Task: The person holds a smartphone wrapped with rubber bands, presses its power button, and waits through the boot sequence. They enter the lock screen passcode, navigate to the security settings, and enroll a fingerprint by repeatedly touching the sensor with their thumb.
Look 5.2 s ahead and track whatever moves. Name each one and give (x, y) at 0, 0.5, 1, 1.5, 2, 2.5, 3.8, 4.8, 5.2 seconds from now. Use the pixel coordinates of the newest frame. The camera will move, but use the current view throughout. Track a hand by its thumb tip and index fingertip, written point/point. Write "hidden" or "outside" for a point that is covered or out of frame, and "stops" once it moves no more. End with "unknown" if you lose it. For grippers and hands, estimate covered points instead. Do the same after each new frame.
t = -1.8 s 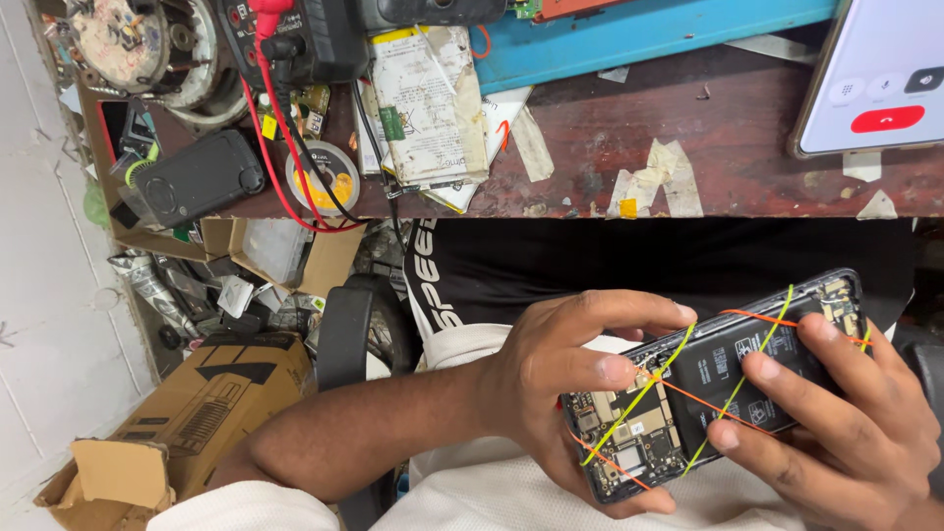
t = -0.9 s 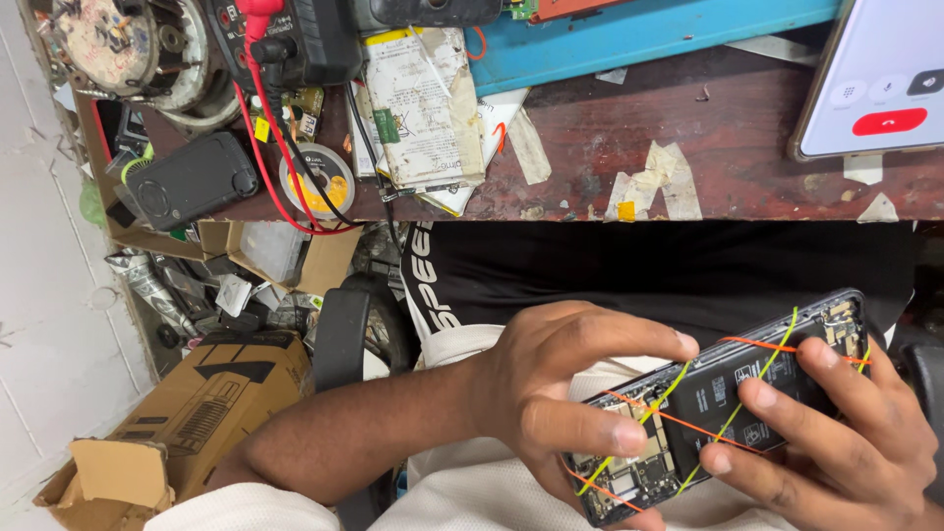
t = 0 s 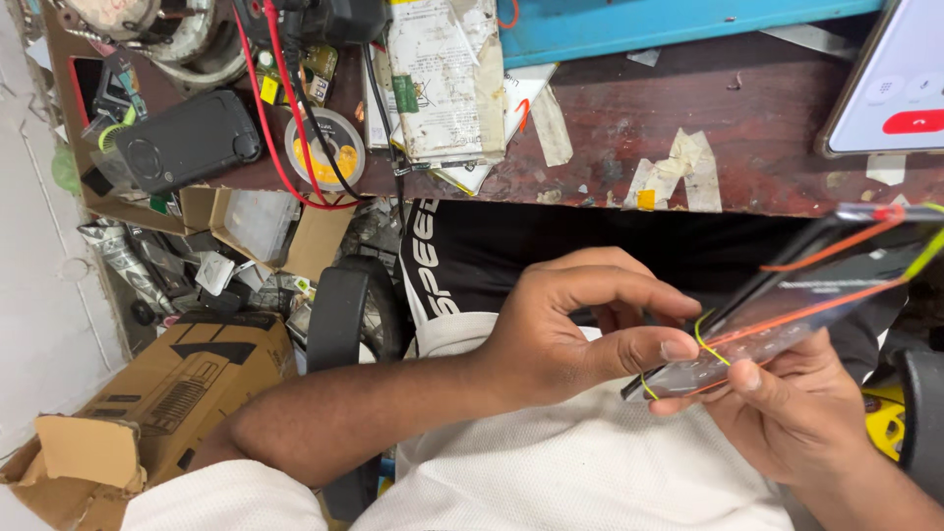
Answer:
smartphone wrapped with rubber bands: (782, 302) (751, 278) (727, 291) (703, 288) (747, 293) (719, 293) (724, 301) (745, 328) (721, 295)
left hand: (671, 356)/(672, 318) (648, 310)/(666, 309) (665, 337)/(639, 305) (660, 320)/(630, 307) (680, 386)/(661, 322) (677, 373)/(646, 310) (674, 377)/(659, 312) (682, 402)/(676, 332) (681, 382)/(648, 307)
right hand: (747, 367)/(737, 339) (731, 356)/(726, 286) (699, 389)/(727, 293) (695, 386)/(716, 290) (773, 331)/(715, 301) (707, 347)/(689, 305) (737, 338)/(685, 316) (733, 344)/(675, 327) (735, 360)/(697, 307)

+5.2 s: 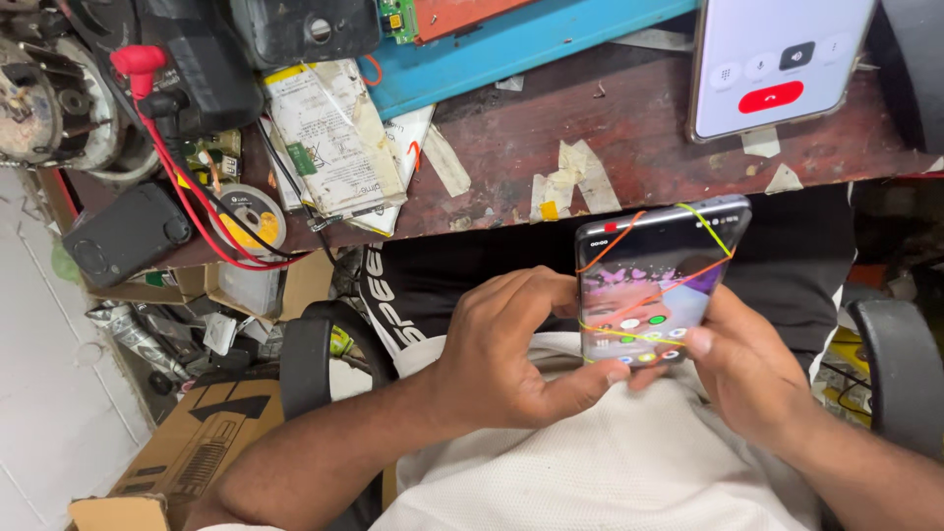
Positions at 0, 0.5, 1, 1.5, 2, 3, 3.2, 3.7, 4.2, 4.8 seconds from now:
smartphone wrapped with rubber bands: (653, 280) (649, 273) (646, 276) (646, 274) (645, 270) (641, 272) (634, 271) (630, 267) (639, 267) (638, 268)
left hand: (618, 374)/(576, 307) (575, 316)/(582, 299) (576, 306)/(580, 295) (575, 303)/(574, 297) (574, 301)/(578, 291) (573, 296)/(577, 286) (572, 299)/(575, 290) (562, 295)/(566, 285) stops
right hand: (686, 339)/(647, 293) (665, 328)/(647, 287) (651, 336)/(644, 286) (673, 331)/(653, 284) (686, 318)/(654, 281) (646, 334)/(636, 284) (670, 321)/(644, 286) (649, 371)/(635, 285) (629, 386)/(632, 285) (633, 369)/(632, 279)

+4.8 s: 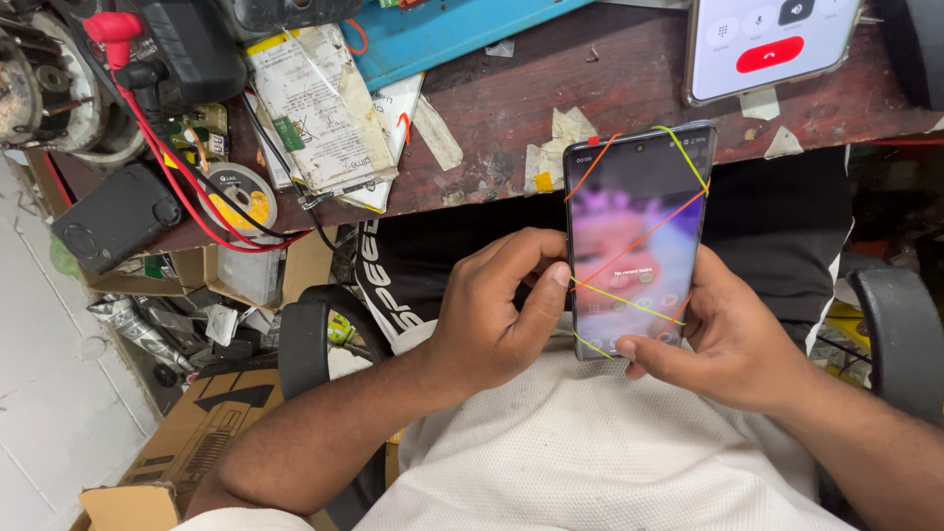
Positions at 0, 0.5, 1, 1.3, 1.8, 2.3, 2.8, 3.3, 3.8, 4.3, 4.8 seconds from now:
smartphone wrapped with rubber bands: (636, 239) (637, 238) (638, 239) (640, 240) (654, 246) (607, 281) (620, 262) (629, 258) (628, 251) (644, 239) (694, 253)
left hand: (561, 269)/(567, 260) (560, 266)/(565, 257) (566, 269)/(570, 257) (569, 274)/(571, 262) (571, 277)/(574, 262) (565, 255)/(538, 210) (578, 279)/(537, 177) (536, 283)/(533, 170) (550, 287)/(539, 165) (543, 249)/(527, 166) (553, 277)/(555, 216)
right hand: (632, 342)/(630, 252) (678, 300)/(634, 256) (681, 302)/(638, 253) (673, 298)/(641, 255) (708, 292)/(658, 260) (671, 317)/(628, 280) (687, 295)/(640, 273) (650, 336)/(649, 281) (694, 277)/(643, 267) (705, 269)/(649, 260) (712, 272)/(650, 266)

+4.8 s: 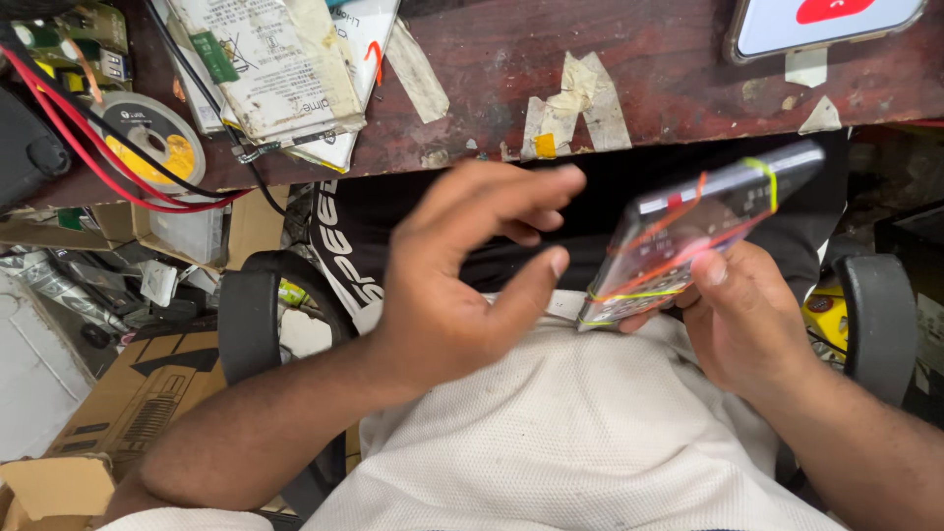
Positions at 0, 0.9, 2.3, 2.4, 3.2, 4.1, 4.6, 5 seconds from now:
smartphone wrapped with rubber bands: (690, 236) (667, 238) (650, 230) (653, 231) (661, 233) (648, 221) (643, 215) (624, 237)
left hand: (544, 259)/(554, 189) (556, 288)/(589, 217) (558, 281)/(586, 206) (558, 282)/(586, 207) (559, 286)/(581, 204) (560, 272)/(563, 174) (557, 266)/(559, 168) (553, 269)/(538, 144)
right hand: (711, 259)/(639, 246) (665, 274)/(629, 261) (662, 258)/(621, 254) (663, 259)/(621, 252) (678, 259)/(628, 244) (629, 307)/(632, 244) (654, 291)/(631, 236) (632, 317)/(623, 258)

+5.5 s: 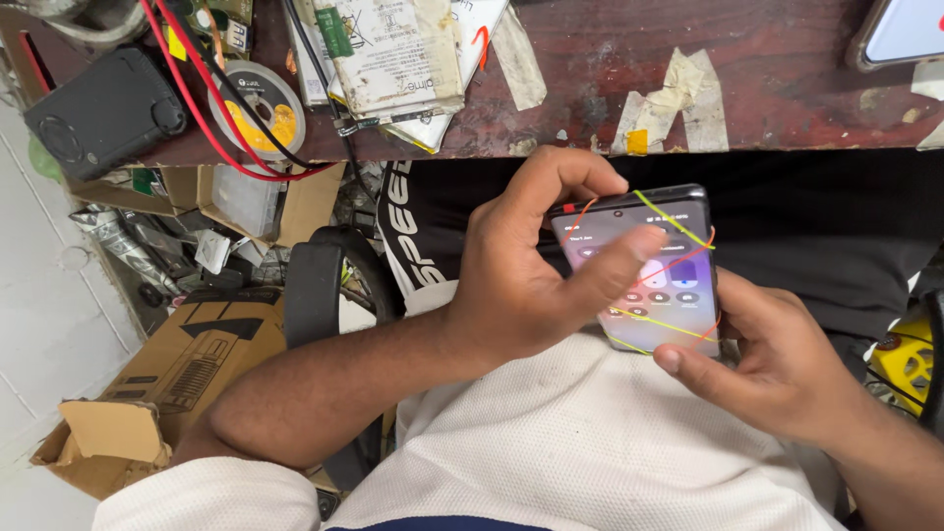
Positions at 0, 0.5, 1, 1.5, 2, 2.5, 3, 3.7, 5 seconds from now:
smartphone wrapped with rubber bands: (649, 271) (700, 271) (700, 235) (692, 237) (692, 234) (689, 234) (690, 234) (722, 211) (711, 217)
left hand: (646, 242)/(610, 193) (614, 329)/(683, 203) (632, 243)/(672, 191) (646, 257)/(682, 220) (643, 249)/(675, 221) (652, 251)/(678, 227) (643, 245)/(673, 223) (650, 303)/(673, 205) (640, 312)/(669, 206)
right hand: (672, 357)/(660, 301) outside/(633, 301) (723, 319)/(666, 266) (725, 309)/(668, 269) (712, 322)/(665, 270) (735, 289)/(667, 264) (731, 306)/(671, 258) (722, 334)/(701, 233) (715, 343)/(694, 247)

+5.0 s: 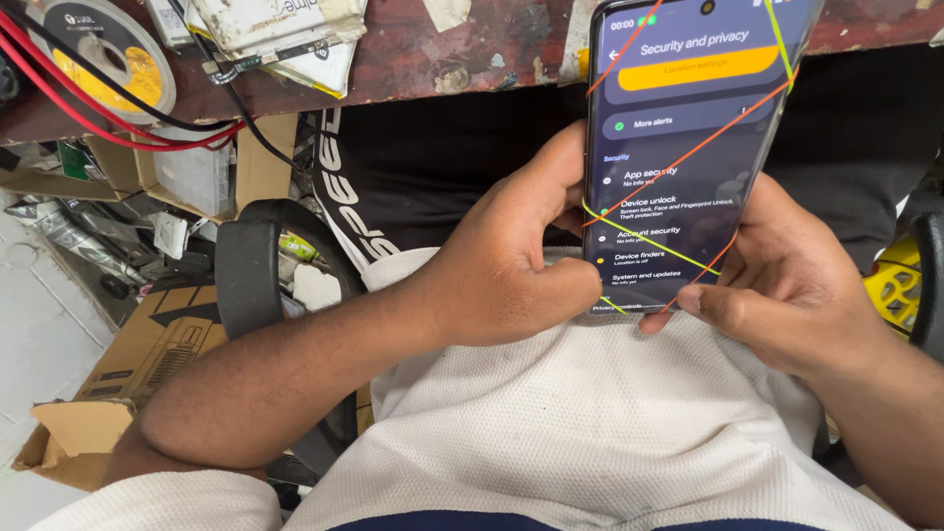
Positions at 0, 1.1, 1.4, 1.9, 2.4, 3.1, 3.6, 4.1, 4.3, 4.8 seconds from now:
smartphone wrapped with rubber bands: (681, 150) (690, 150) (693, 153) (695, 152) (687, 150) (683, 145) (671, 160) (684, 147) (639, 166) (678, 150)
left hand: (607, 266)/(633, 141) (623, 272)/(637, 140) (616, 271)/(637, 144) (613, 274)/(635, 134) (615, 271)/(637, 137) (629, 216)/(645, 149) (637, 222)/(638, 141) (634, 249)/(635, 132) (628, 198)/(644, 126) (611, 253)/(635, 153)
right hand: (689, 291)/(664, 187) (696, 272)/(678, 172) (696, 285)/(684, 175) (664, 304)/(681, 170) (704, 292)/(687, 166) (687, 295)/(705, 149) (673, 296)/(672, 159) (690, 286)/(713, 147) (665, 307)/(668, 172) (700, 277)/(707, 156)

